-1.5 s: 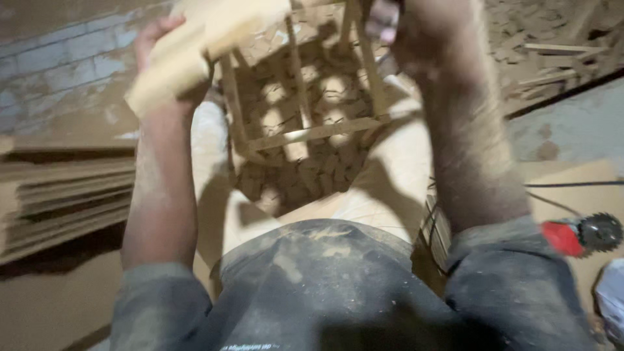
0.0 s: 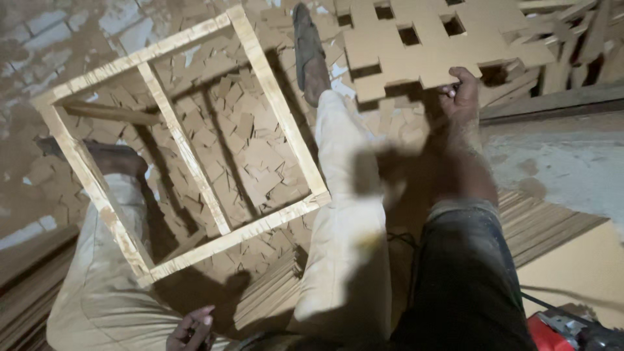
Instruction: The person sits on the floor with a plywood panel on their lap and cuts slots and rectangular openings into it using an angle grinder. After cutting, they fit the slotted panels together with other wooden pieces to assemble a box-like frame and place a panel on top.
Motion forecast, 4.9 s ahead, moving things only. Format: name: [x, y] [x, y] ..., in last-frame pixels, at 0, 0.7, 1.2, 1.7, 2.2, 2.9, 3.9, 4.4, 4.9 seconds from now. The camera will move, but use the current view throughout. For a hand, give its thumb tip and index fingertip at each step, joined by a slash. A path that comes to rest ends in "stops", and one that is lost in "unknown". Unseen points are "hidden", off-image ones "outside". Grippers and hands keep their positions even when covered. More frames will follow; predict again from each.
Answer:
slotted brown panel with rectangular openings: [429, 31] [381, 33] stops
left hand: [215, 311]/[216, 298] [208, 318]/[216, 310] [138, 328]/[143, 311] outside outside outside unknown
right hand: [449, 50]/[452, 52] [422, 98]/[416, 96] [261, 234]/[261, 236] [233, 300]/[235, 293] [248, 289]/[246, 278] [238, 279]/[237, 271] [240, 271]/[239, 261] unknown

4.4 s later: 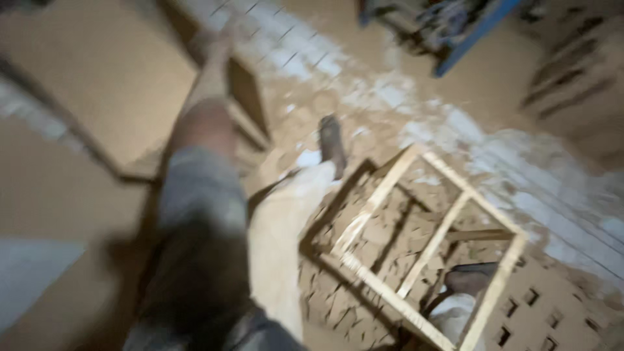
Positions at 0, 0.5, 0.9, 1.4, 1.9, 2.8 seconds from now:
plain brown panel sheets: [216, 60] [241, 59] [356, 43] [427, 234] [463, 332] [490, 298]
left hand: [233, 31]/[221, 29] [259, 13]/[251, 12] outside [238, 188]/[233, 154] [338, 247]/[328, 231] [352, 215]/[347, 189]

